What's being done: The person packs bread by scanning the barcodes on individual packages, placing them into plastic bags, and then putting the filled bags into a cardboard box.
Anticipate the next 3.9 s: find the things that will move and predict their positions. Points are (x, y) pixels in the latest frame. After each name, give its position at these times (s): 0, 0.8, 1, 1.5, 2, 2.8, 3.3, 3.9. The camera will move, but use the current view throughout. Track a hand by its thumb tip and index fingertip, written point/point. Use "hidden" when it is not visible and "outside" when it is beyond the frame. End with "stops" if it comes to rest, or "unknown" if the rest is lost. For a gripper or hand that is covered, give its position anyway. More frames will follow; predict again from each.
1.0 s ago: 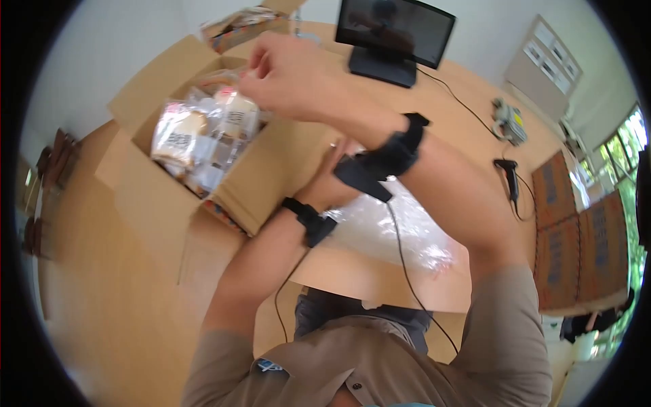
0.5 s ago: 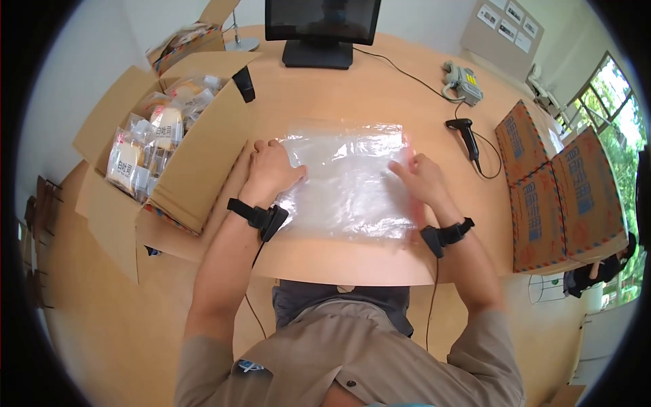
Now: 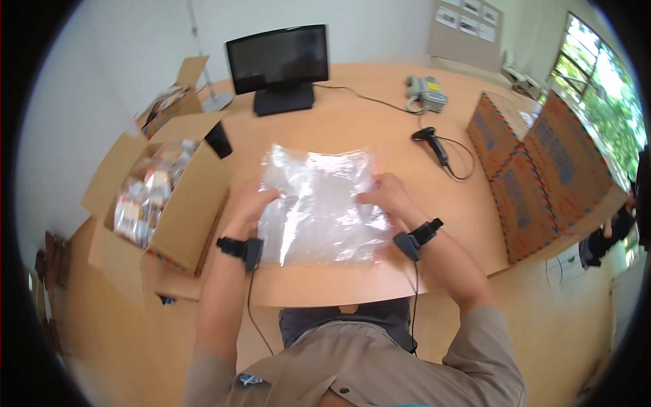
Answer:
stack of clear plastic bags with red seal strips: (319, 207) (332, 177) (337, 174) (333, 180) (376, 188) (439, 219) (441, 226) (374, 176)
left hand: (281, 192)/(281, 184) (262, 184)/(259, 167) (249, 180)/(245, 164) (248, 201)/(248, 181) (298, 183)/(301, 179) (398, 205)/(386, 177) (405, 241)/(394, 190) (316, 187)/(327, 163)
right hand: (358, 198)/(368, 188) (383, 180)/(381, 171) (391, 174)/(388, 163) (387, 182)/(377, 173) (421, 183)/(418, 169) (484, 214)/(485, 207) (482, 215)/(481, 207) (417, 173)/(413, 165)

